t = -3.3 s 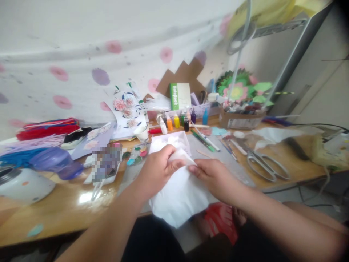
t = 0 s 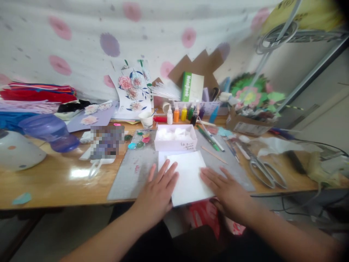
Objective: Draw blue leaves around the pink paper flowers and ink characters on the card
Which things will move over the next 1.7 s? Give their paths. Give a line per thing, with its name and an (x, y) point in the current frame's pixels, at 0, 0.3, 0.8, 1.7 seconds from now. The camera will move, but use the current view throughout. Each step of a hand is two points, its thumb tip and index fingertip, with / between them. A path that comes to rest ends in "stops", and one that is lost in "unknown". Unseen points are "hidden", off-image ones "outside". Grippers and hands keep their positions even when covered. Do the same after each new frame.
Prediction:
white paper tissue: (189, 178) (190, 175) (186, 173) (184, 170)
left hand: (171, 199)/(180, 176) (184, 193)/(188, 188) (177, 180)/(176, 181) (169, 172)/(172, 176)
right hand: (214, 195)/(200, 176) (212, 195)/(200, 178) (207, 177)/(203, 181) (199, 163)/(204, 168)

